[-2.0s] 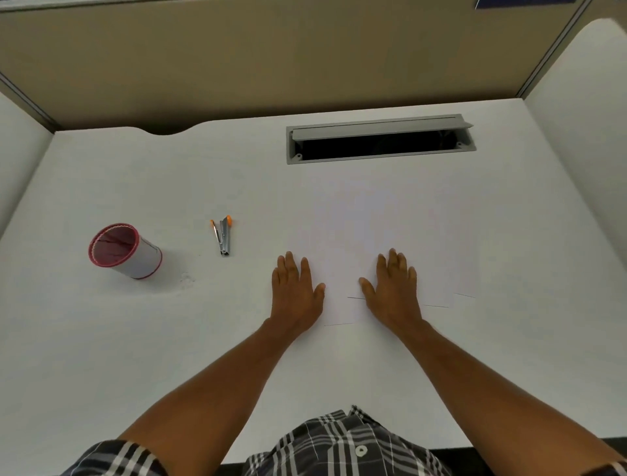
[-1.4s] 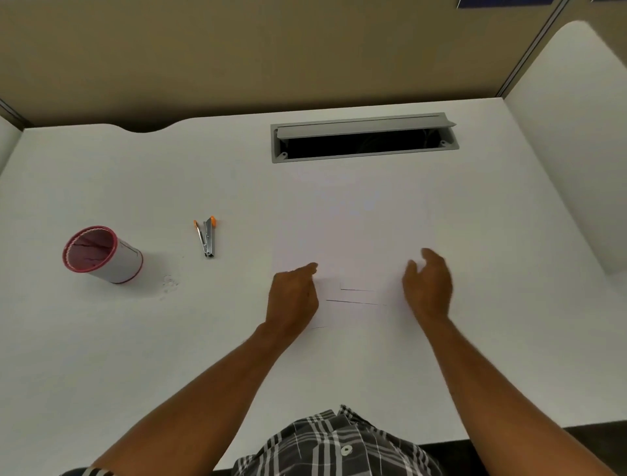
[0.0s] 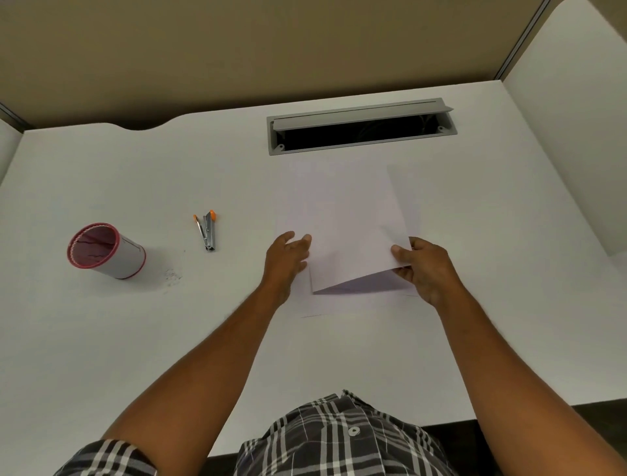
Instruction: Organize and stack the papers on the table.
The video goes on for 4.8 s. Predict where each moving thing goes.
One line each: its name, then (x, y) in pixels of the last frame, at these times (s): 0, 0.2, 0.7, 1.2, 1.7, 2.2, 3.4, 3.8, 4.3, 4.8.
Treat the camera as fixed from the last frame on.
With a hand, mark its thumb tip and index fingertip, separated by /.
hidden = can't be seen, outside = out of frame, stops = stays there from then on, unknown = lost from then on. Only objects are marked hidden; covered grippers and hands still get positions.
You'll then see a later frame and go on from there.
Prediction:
stack of white paper sheets: (348, 231) (342, 234) (341, 232) (344, 241) (337, 247) (335, 242) (320, 253) stops
left hand: (308, 239)/(295, 235) (301, 248)/(288, 241) (292, 240)/(279, 242) (286, 249)/(286, 241) (286, 256)/(286, 250) (284, 237)/(276, 248) (277, 251)/(279, 248) (286, 252)/(279, 243) (288, 259)/(285, 250) (288, 263)/(282, 251)
right hand: (392, 249)/(391, 242) (382, 258)/(380, 254) (384, 265)/(383, 258) (398, 248)/(412, 254) (382, 256)/(413, 249) (393, 252)/(395, 256) (361, 260)/(379, 242) (370, 249)/(370, 253) (353, 235)/(353, 226) (356, 218)/(360, 219)

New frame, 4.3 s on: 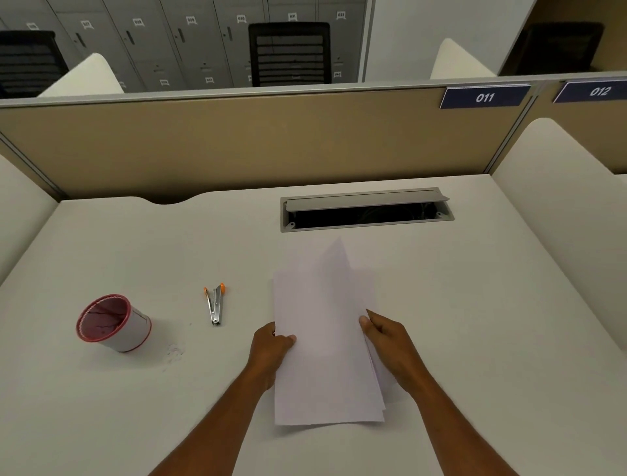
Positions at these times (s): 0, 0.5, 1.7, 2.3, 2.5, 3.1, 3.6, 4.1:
stack of white paper sheets: (325, 339) (327, 336) (341, 227) (329, 287) (330, 285) (330, 269) (329, 265) (324, 267)
left hand: (294, 338)/(291, 328) (294, 342)/(288, 328) (298, 253)/(282, 237) (298, 286)/(273, 267) (298, 290)/(287, 275) (294, 288)/(285, 268) (289, 279)/(288, 270) (282, 274)/(285, 265)
right hand: (361, 319)/(360, 308) (364, 302)/(367, 301) (378, 264)/(380, 254) (361, 291)/(369, 273) (358, 290)/(365, 273) (359, 281)/(365, 264) (357, 277)/(362, 263) (364, 273)/(361, 263)

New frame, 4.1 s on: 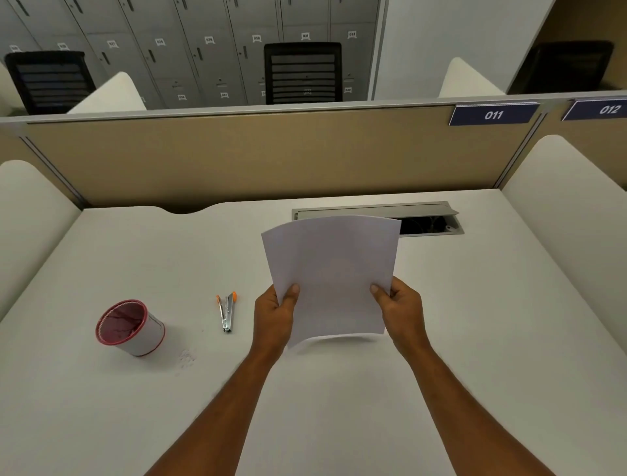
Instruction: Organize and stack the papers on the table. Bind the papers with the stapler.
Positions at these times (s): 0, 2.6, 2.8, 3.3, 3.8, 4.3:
stack of white paper sheets: (334, 278) (290, 367) (292, 367) (303, 362) (303, 359) (294, 358)
silver stapler with orange tips: (227, 312) (202, 280) (237, 277) (310, 323) (329, 329) (356, 294)
left hand: (293, 284)/(296, 275) (261, 336)/(269, 333) (262, 335)/(270, 330) (274, 340)/(281, 318) (286, 310)/(294, 306) (300, 301)/(305, 305)
right hand: (374, 285)/(371, 275) (211, 288)/(220, 290) (249, 280)/(247, 279) (307, 328)/(311, 318) (335, 302)/(318, 311) (353, 294)/(350, 281)

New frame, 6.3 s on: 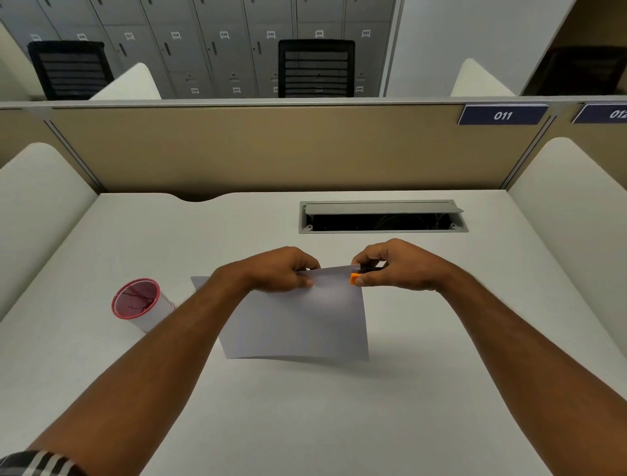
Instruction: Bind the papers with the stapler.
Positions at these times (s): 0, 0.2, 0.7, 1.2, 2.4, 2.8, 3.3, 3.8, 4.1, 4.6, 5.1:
stack of white paper sheets: (291, 316) (291, 315) (292, 316) (293, 318) (298, 332) (295, 325) (306, 335) (347, 383) (337, 322) (331, 346) (353, 325)
left hand: (313, 278)/(322, 278) (313, 278)/(322, 278) (313, 279)/(322, 278) (312, 280)/(323, 279) (276, 286)/(274, 245) (277, 285)/(272, 245) (301, 288)/(294, 247) (350, 309)/(327, 256) (326, 278)/(309, 236) (342, 257)/(332, 217) (331, 243)/(341, 239)
right hand: (354, 278)/(352, 269) (353, 277)/(351, 269) (353, 279)/(351, 271) (351, 277)/(351, 271) (343, 303)/(335, 292) (335, 296)/(328, 292) (332, 255)/(331, 244) (336, 261)/(331, 254) (353, 260)/(343, 257) (355, 260)/(343, 259) (360, 280)/(351, 276)

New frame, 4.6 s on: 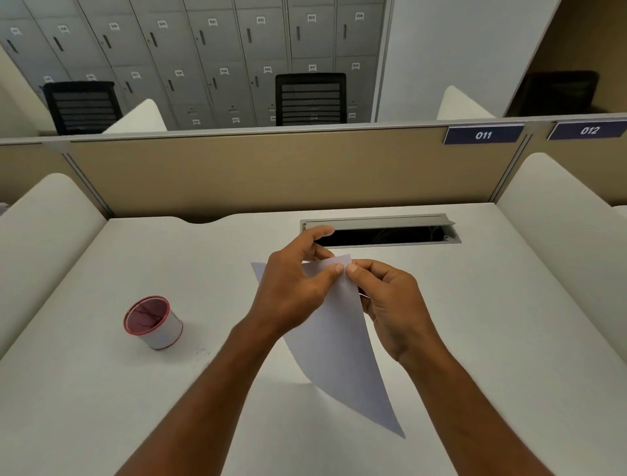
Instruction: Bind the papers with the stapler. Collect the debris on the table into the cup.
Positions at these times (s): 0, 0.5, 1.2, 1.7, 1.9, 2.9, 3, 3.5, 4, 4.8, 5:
stack of white paper sheets: (335, 343) (347, 322) (331, 312) (379, 274) (393, 287) (468, 298) (475, 297) (497, 308) (494, 309) (490, 287) (490, 287)
left hand: (341, 262)/(331, 226) (331, 248)/(340, 244) (289, 226)/(305, 216) (345, 294)/(358, 285) (361, 304)/(374, 298) (436, 294)/(446, 289) (446, 292)/(448, 283) (474, 297)/(457, 284) (478, 297)/(458, 283) (427, 354)/(426, 329) (382, 369)/(386, 349)
right hand: (353, 264)/(342, 264) (359, 285)/(351, 281) (384, 298)/(376, 290) (436, 281)/(428, 272) (448, 293)/(443, 281) (525, 288)/(527, 280) (532, 287)/(535, 279) (548, 291)/(548, 288) (539, 295)/(545, 291) (446, 325)/(445, 315) (404, 346)/(402, 334)

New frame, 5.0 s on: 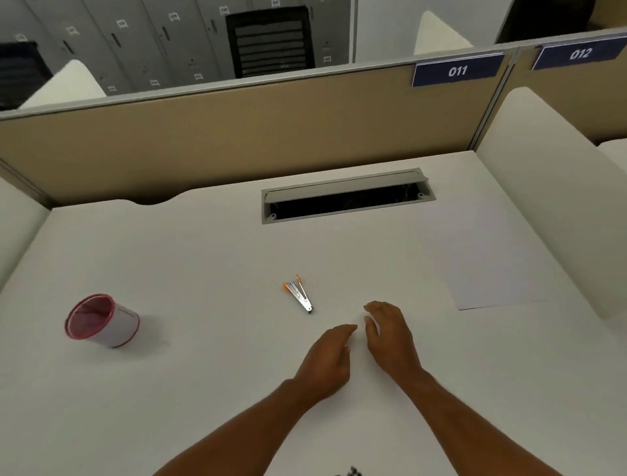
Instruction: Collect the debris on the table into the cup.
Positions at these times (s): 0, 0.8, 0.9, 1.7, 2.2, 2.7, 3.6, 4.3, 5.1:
tiny debris bits: (161, 346) (161, 346) (161, 346) (144, 345) (150, 348) (148, 347) (102, 312) (153, 346) (137, 358)
left hand: (345, 348)/(351, 326) (148, 385)/(145, 366) (135, 389)/(131, 371) (119, 380)/(109, 361) stops
right hand: (369, 320)/(367, 308) (217, 355)/(215, 338) (204, 354)/(205, 334) (150, 345)/(145, 338) (163, 351)/(162, 333) (150, 348)/(151, 343) (106, 311)/(100, 309) (155, 333)/(159, 332) (137, 356)/(143, 341)

